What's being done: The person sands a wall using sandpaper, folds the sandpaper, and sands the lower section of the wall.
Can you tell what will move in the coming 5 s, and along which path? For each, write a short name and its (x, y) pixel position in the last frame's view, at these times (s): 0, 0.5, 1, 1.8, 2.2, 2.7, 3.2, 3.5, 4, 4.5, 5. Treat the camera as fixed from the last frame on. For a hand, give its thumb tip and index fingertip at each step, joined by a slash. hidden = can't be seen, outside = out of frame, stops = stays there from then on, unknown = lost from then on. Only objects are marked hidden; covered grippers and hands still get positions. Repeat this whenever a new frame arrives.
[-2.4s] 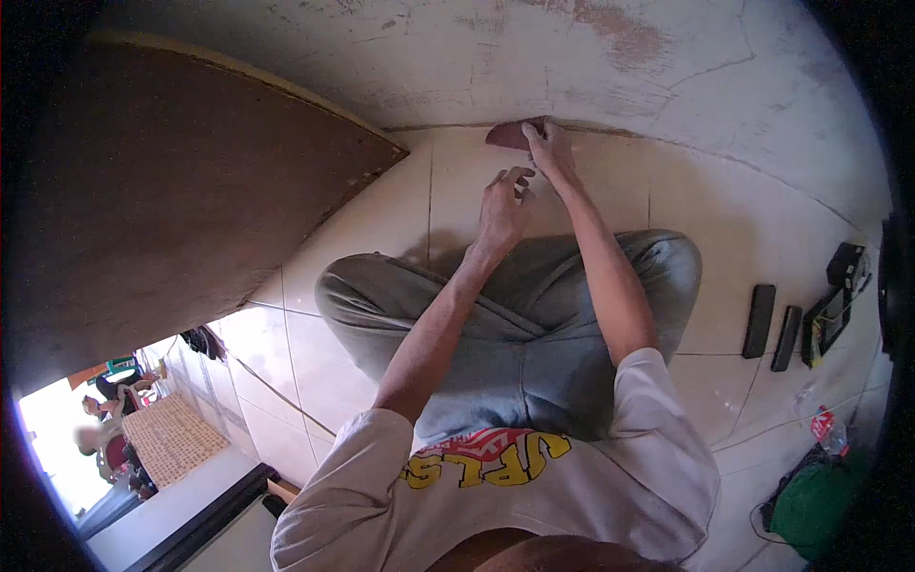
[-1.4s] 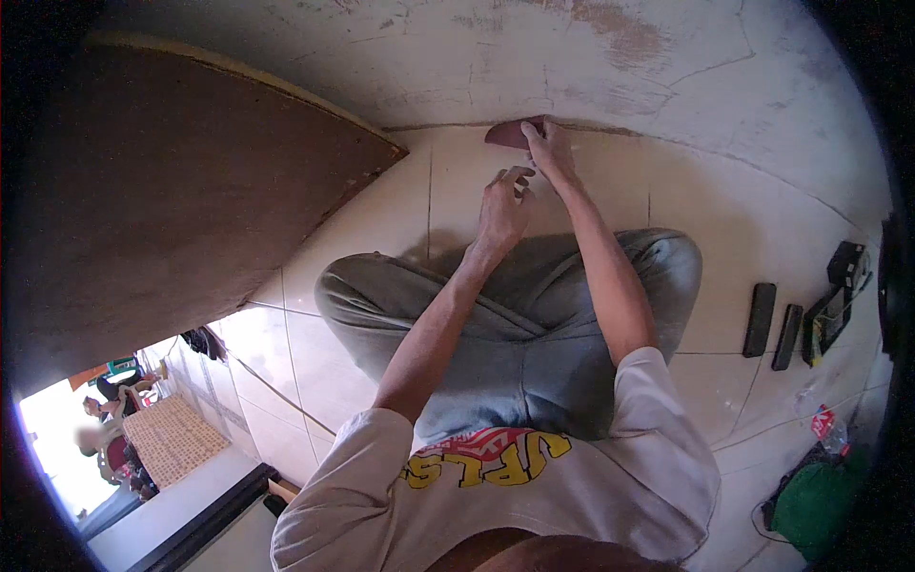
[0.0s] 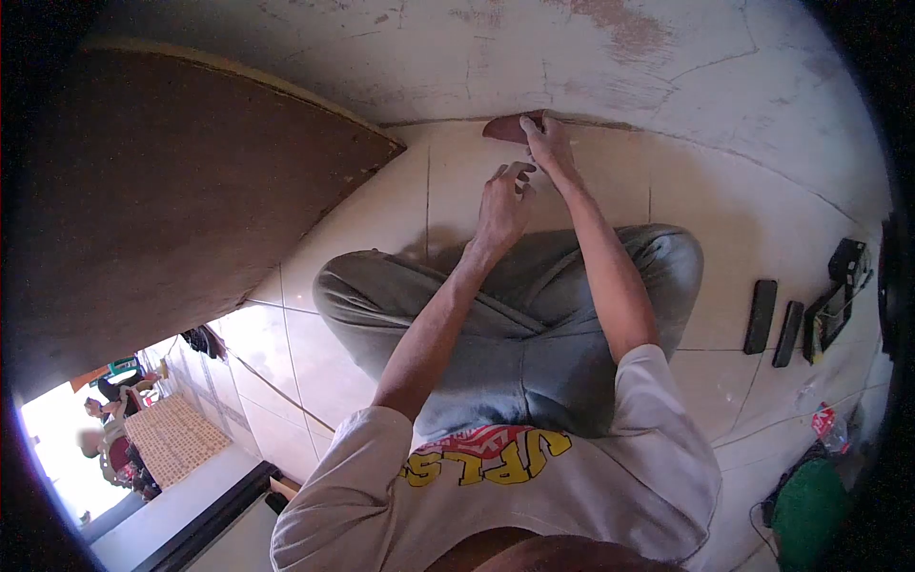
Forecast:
right hand: (520, 116)/(528, 117) (521, 117)/(531, 118) (521, 115)/(529, 117) (519, 115)/(528, 117) (519, 115)/(529, 117) (519, 114)/(529, 119) (521, 114)/(530, 117) (520, 116)/(530, 118) (520, 114)/(529, 118) (519, 116)/(527, 116) (525, 125)/(529, 135)

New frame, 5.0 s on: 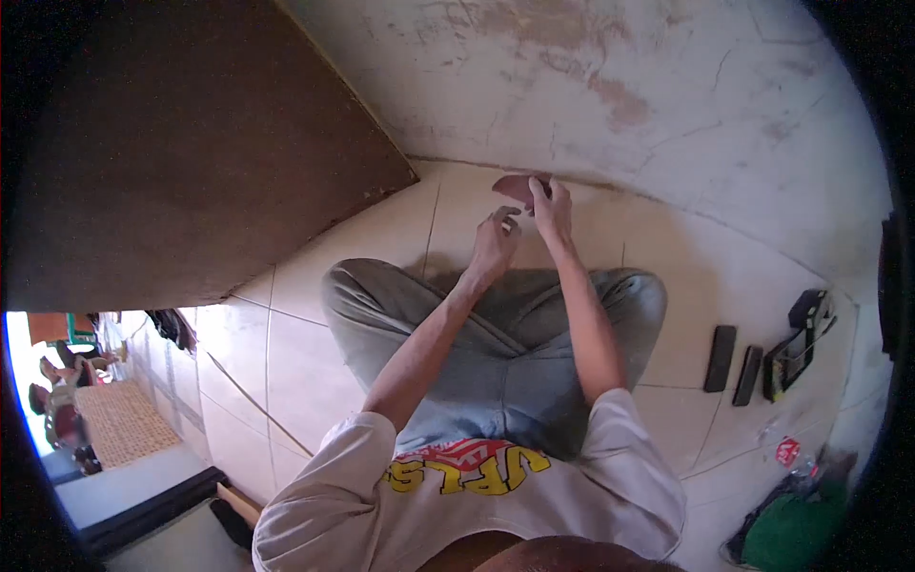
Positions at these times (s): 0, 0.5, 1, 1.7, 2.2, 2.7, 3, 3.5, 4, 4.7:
reddish-brown sandpaper: (522, 187) (511, 223) (500, 229) (500, 230) (500, 232) (500, 232) (500, 231) (500, 231) (509, 225) (557, 167)
left hand: (516, 225)/(517, 209) (513, 234)/(519, 229) stops
right hand: (530, 175)/(531, 185) (528, 221)/(521, 222) (512, 221)/(510, 224) (512, 219)/(515, 222) (512, 221)/(512, 220) (513, 221)/(509, 221) (512, 220)/(508, 223) (513, 220)/(509, 219) (521, 218)/(518, 220) (575, 149)/(570, 153)

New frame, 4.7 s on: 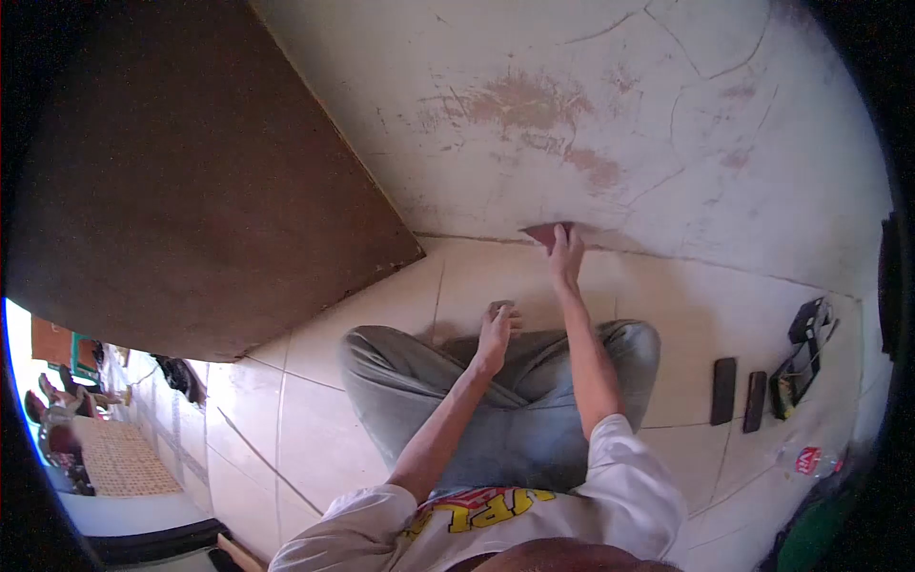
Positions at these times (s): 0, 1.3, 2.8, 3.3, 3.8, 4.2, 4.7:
right hand: (562, 216)/(558, 220) (551, 237)/(553, 247) (556, 223)/(548, 230) (555, 210)/(552, 215) (557, 212)/(556, 214) (551, 215)/(549, 221) (554, 210)/(549, 218)

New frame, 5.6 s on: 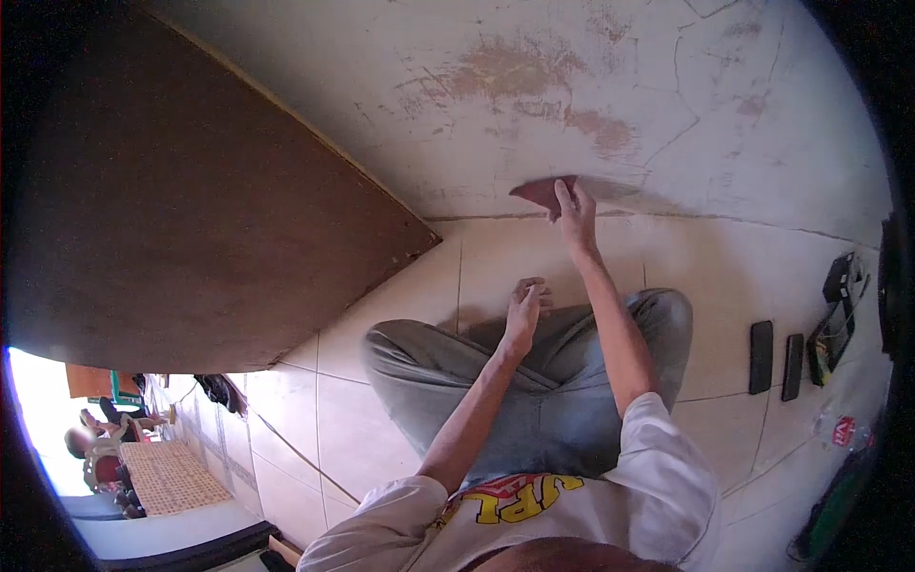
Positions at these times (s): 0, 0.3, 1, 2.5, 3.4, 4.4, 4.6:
reddish-brown sandpaper: (546, 192) (564, 222) (542, 190) (543, 195) (544, 205) (554, 219) (536, 205)
right hand: (561, 178)/(553, 189) (571, 206)/(566, 217) (561, 180)/(553, 188) (555, 183)/(550, 189) (554, 192)/(554, 198) (555, 202)/(557, 208) (545, 193)/(546, 199)

